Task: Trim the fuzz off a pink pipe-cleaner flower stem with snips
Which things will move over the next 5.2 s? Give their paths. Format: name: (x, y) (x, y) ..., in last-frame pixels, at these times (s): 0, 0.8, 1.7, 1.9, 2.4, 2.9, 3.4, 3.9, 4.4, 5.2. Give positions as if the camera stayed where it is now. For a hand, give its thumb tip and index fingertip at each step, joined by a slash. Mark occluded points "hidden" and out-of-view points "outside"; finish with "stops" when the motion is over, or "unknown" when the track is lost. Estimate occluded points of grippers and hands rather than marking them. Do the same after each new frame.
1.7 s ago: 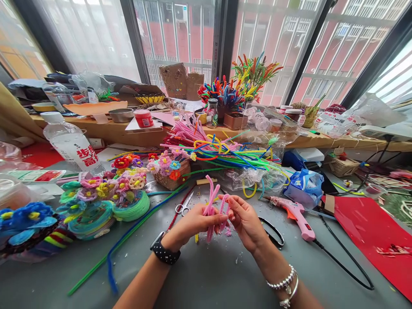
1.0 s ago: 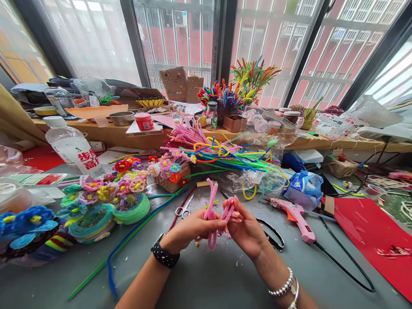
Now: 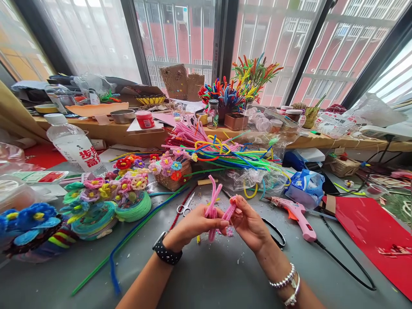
bundle of folded pink pipe cleaners: (227, 214) (223, 212) (214, 203) (213, 203) (214, 198) (215, 200) (215, 202) (205, 192) (220, 202) (196, 188)
long pink pipe cleaner: (212, 209) (213, 204) (198, 194) (200, 194) (200, 190) (200, 192) (218, 193) (239, 199) (219, 223) (207, 202)
large black-handled scissors: (269, 229) (269, 229) (269, 229) (269, 229) (269, 229) (269, 229) (269, 229) (269, 229) (269, 229) (253, 219)
left hand: (230, 223)/(228, 230) (228, 216)/(224, 225) (215, 197)/(224, 197) (216, 198)/(225, 195) (219, 197)/(220, 200) (222, 202)/(219, 205) (219, 205)/(220, 208) (212, 196)/(214, 196) (228, 210)/(227, 207) (208, 190)/(205, 192)

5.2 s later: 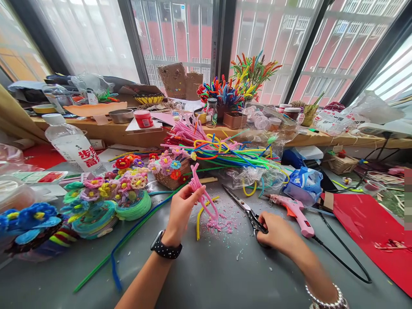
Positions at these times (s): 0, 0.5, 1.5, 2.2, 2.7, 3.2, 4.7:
bundle of folded pink pipe cleaners: (196, 186) (182, 181) (181, 188) (205, 199) (182, 179) (211, 195) (217, 205)
long pink pipe cleaner: (207, 201) (197, 189) (193, 185) (209, 202) (230, 191) (219, 216) (231, 193)
large black-handled scissors: (252, 216) (252, 221) (238, 213) (239, 211) (258, 202) (242, 221) (251, 202)
left hand: (207, 188)/(204, 191) (196, 184)/(195, 186) (192, 186)/(197, 185) (215, 206)/(216, 207) (189, 182)/(194, 176) (223, 215)/(222, 201) (225, 209)/(223, 217)
right hand: (264, 233)/(261, 228) (257, 232)/(257, 232) (277, 240)/(238, 227) (271, 235)/(238, 224) (284, 228)/(258, 215) (275, 251)/(247, 236) (279, 213)/(249, 219)

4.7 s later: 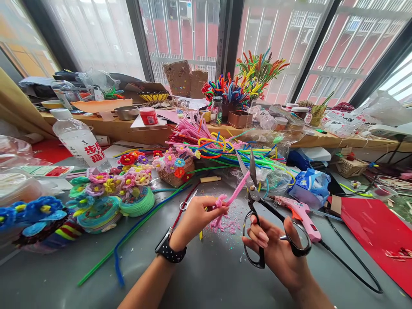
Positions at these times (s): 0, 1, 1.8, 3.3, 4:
bundle of folded pink pipe cleaners: (220, 204) (209, 193) (193, 183) (212, 195) (209, 194)
long pink pipe cleaner: (236, 192) (229, 185) (219, 206) stops
large black-handled scissors: (257, 203) (256, 202) (276, 211) (276, 224) (276, 224)
left hand: (228, 208)/(227, 216) (214, 195)/(216, 197) (202, 185)/(202, 187) (222, 201)/(222, 202) (222, 199)/(219, 205)
right hand: (285, 215)/(254, 220) (288, 226)/(248, 222) (284, 229)/(283, 219) (240, 192)/(235, 191) (252, 187)/(243, 188)

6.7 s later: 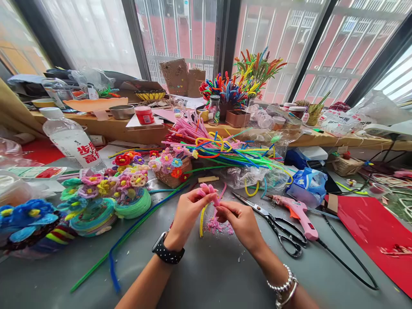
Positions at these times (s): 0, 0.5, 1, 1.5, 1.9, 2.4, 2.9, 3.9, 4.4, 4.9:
bundle of folded pink pipe cleaners: (209, 192) (193, 187) (193, 188) (199, 190) (208, 199) (199, 193) (202, 194) (204, 193) (214, 198) (216, 197)
long pink pipe cleaner: (222, 192) (217, 208) (223, 186) (217, 196) (222, 199) (225, 188) (218, 197) (239, 192) (222, 190) (222, 190)
short yellow pipe cleaner: (202, 217) (202, 217) (202, 217) (202, 217) (211, 204) (211, 187) (226, 191) stops
left hand: (215, 193)/(214, 197) (201, 185)/(201, 183) (204, 187)/(204, 186) (211, 192)/(210, 195) (211, 201)/(211, 200) (203, 192)/(202, 192) (213, 193)/(212, 196) (207, 187)/(211, 187) (216, 192)/(222, 196) (221, 197)/(219, 203)
right hand: (222, 204)/(214, 208) (220, 198)/(216, 203) (223, 186)/(218, 185) (223, 198)/(219, 199) (228, 199)/(227, 199) (229, 191)/(228, 192) (221, 199)/(217, 198) (245, 193)/(243, 191) (223, 210)/(222, 211) (229, 205)/(229, 207)

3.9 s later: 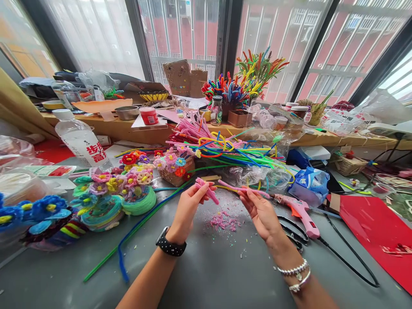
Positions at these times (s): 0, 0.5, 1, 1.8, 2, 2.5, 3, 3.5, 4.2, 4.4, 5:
bundle of folded pink pipe cleaners: (207, 191) (217, 196) (219, 195) (222, 197) (222, 197) (222, 198) (224, 197) (226, 205) (228, 209) (229, 209) (229, 213)
long pink pipe cleaner: (241, 190) (225, 188) stops
left hand: (210, 184)/(214, 185) (219, 190)/(225, 194) (223, 194)/(222, 200) (224, 196)/(226, 197) (225, 197)/(226, 200) (227, 199)/(223, 199) (230, 204)/(229, 203) (228, 199)/(228, 197) (234, 216)/(233, 216) (235, 216)/(234, 218) (234, 216)/(235, 221)
right hand: (247, 191)/(245, 189) (226, 207)/(225, 208) (231, 203)/(232, 204) (230, 203)/(231, 202) (229, 204)/(229, 203) (227, 206)/(229, 203) (226, 208)/(222, 204) (240, 204)/(232, 198) (233, 203)/(229, 199) (233, 202)/(230, 200) (234, 204)/(230, 192)

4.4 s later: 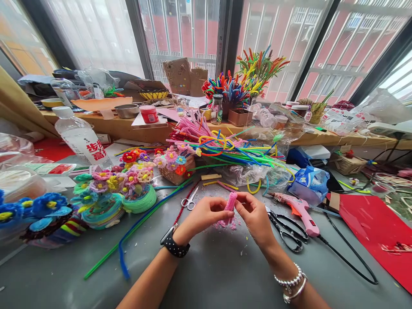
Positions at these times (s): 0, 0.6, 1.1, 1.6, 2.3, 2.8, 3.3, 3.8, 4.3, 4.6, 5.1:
bundle of folded pink pipe cleaners: (229, 207) (230, 211) (229, 212) (229, 215) (212, 190) (206, 187) (199, 185) (200, 183) (204, 186) (203, 186) (210, 188)
long pink pipe cleaner: (225, 186) (225, 186) (225, 186) (225, 186) (239, 194) (240, 191) (232, 190) (230, 191) (234, 186) (231, 190) (229, 191)
left hand: (236, 214)/(234, 216) (234, 214)/(235, 219) (232, 204)/(237, 217) (233, 204)/(238, 222) (222, 190)/(223, 193) (211, 182)/(216, 188) (199, 175)/(207, 188) (203, 176)/(209, 189) (204, 177)/(210, 194) (203, 177)/(209, 195) (213, 183)/(216, 197)
right hand: (234, 200)/(231, 198) (235, 202)/(230, 190) (236, 203)/(229, 192) (235, 204)/(232, 198) (249, 197)/(246, 194) (252, 194)/(251, 196) (250, 194)/(246, 193) (253, 194)/(247, 192) (256, 192)/(249, 190) (254, 193)/(247, 191) (246, 198)/(243, 198)

